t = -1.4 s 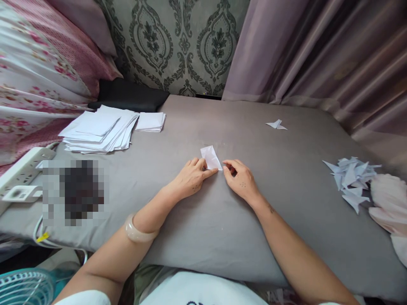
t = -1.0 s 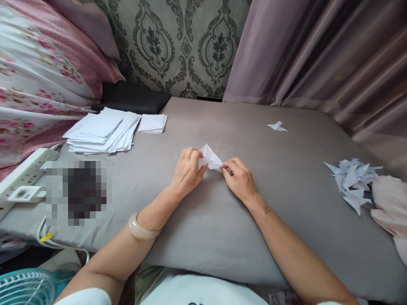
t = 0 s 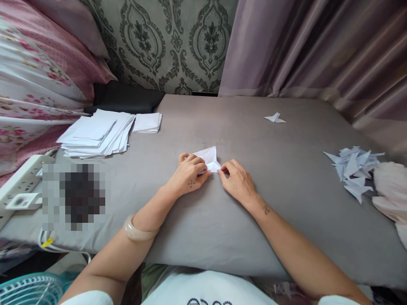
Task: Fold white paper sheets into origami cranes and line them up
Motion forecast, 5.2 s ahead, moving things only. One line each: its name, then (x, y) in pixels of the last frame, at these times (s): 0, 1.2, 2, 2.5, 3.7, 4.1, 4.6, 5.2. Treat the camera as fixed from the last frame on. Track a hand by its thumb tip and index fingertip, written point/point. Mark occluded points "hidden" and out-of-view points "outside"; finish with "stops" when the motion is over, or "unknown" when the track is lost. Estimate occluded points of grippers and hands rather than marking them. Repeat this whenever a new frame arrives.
left hand: (210, 172)/(206, 172) (208, 167)/(207, 153) (207, 175)/(217, 175) (209, 173)/(216, 173) (211, 168)/(210, 170) (210, 169)/(208, 172) (209, 170)/(209, 166) (208, 164)/(205, 154)
right hand: (221, 171)/(222, 173) (222, 179)/(212, 176) (237, 173)/(229, 174) (222, 169)/(222, 167) (224, 169)/(223, 169) (225, 169)/(223, 170) (223, 172)/(214, 172) (223, 175)/(214, 173)

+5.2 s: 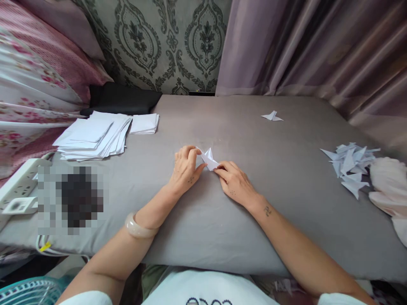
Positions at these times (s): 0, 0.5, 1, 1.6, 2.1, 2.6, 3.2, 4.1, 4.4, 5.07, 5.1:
left hand: (205, 163)/(202, 154) (209, 171)/(213, 173) (205, 173)/(221, 170) (202, 163)/(209, 157) (213, 173)/(207, 176) (212, 171)/(213, 163) (211, 171)/(213, 172) (210, 175)/(215, 175) (206, 175)/(216, 175) (205, 175)/(220, 174) (205, 175)/(220, 174)
right hand: (221, 174)/(211, 173) (229, 175)/(219, 174) (232, 169)/(225, 168) (227, 163)/(221, 164) (224, 171)/(222, 173) (223, 170)/(217, 171) (223, 174)/(215, 176) (239, 174)/(226, 175) (240, 170)/(231, 172) (235, 167)/(229, 167) (234, 167)/(229, 167)

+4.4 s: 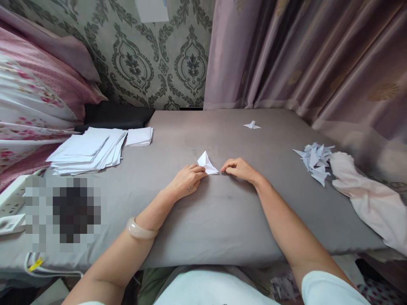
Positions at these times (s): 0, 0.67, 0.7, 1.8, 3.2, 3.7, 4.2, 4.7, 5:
white origami paper: (207, 164) (207, 163) (207, 163) (206, 164) (206, 163) (209, 166) (210, 182) (191, 166) (195, 166)
left hand: (199, 177)/(208, 177) (198, 178)/(212, 176) (198, 178)/(212, 176) (199, 178)/(209, 176) (201, 170)/(208, 167) (203, 171)/(210, 165) (209, 173)/(209, 178) (184, 158)/(184, 162) (190, 161)/(191, 164)
right hand: (228, 171)/(221, 173) (224, 168)/(219, 170) (224, 169)/(219, 170) (216, 169)/(215, 170) (217, 170)/(214, 163) (217, 172)/(212, 160) (220, 163)/(216, 156) (204, 169)/(207, 169) (197, 174)/(203, 170)

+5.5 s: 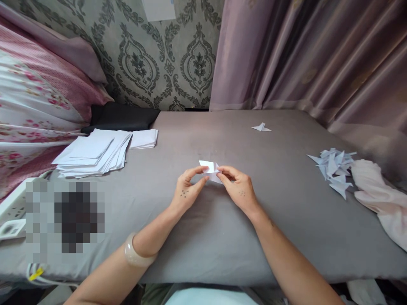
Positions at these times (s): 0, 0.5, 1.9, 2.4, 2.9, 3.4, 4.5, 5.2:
white origami paper: (211, 170) (213, 172) (212, 185) (211, 187) (213, 186) (208, 174) (214, 181) (209, 180)
left hand: (208, 177)/(208, 170) (208, 176)/(208, 172) (212, 181)/(210, 182) (212, 180)/(208, 176) (213, 182)/(209, 185) (209, 177)/(206, 177) (214, 183)/(210, 186) (210, 179)/(209, 181)
right hand: (219, 174)/(216, 169) (221, 174)/(218, 170) (216, 182)/(213, 181) (213, 183)/(211, 181) (214, 178)/(212, 175) (217, 172)/(215, 168) (218, 171)/(211, 179) (211, 181)/(208, 185)

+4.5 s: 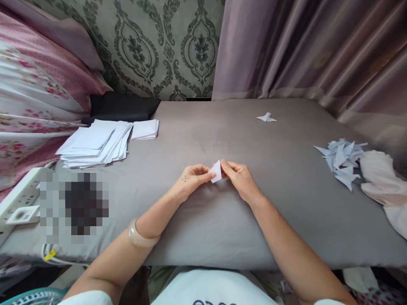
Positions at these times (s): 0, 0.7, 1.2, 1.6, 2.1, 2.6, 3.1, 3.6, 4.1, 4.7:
white origami paper: (217, 171) (211, 170) (211, 169) (212, 166) stops
left hand: (217, 174)/(212, 176) (213, 169)/(211, 171) (207, 162)/(211, 171) (213, 171)/(210, 174) (208, 163)/(211, 172) (206, 161)/(209, 163) (203, 168)/(208, 164) (206, 164)/(208, 164) stops
right hand: (221, 162)/(213, 170) (213, 171)/(211, 175) (214, 169)/(214, 172) (216, 167)/(215, 169) (215, 168)/(215, 168) (215, 162)/(211, 165) (220, 167)/(212, 165) (217, 167)/(213, 164) (216, 161)/(215, 165) (216, 161)/(216, 163)

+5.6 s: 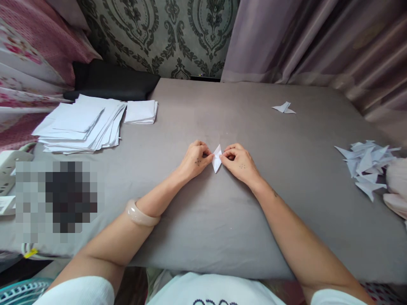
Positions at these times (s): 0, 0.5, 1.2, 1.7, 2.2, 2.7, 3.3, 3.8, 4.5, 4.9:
left hand: (212, 156)/(211, 158) (212, 156)/(210, 159) (211, 156)/(212, 160) (211, 157)/(210, 159) (202, 157)/(214, 156) (207, 166)/(215, 164) (208, 167)/(217, 165) (222, 170)/(216, 167) (214, 147)/(214, 148) (223, 157)/(219, 153)
right hand: (221, 156)/(222, 161) (221, 157)/(223, 160) (223, 158)/(217, 158) (224, 160)/(215, 158) (224, 163)/(213, 161) (230, 165)/(216, 160) (229, 161)/(215, 153) (229, 157)/(220, 145) (228, 152)/(226, 150) (227, 158)/(222, 157)

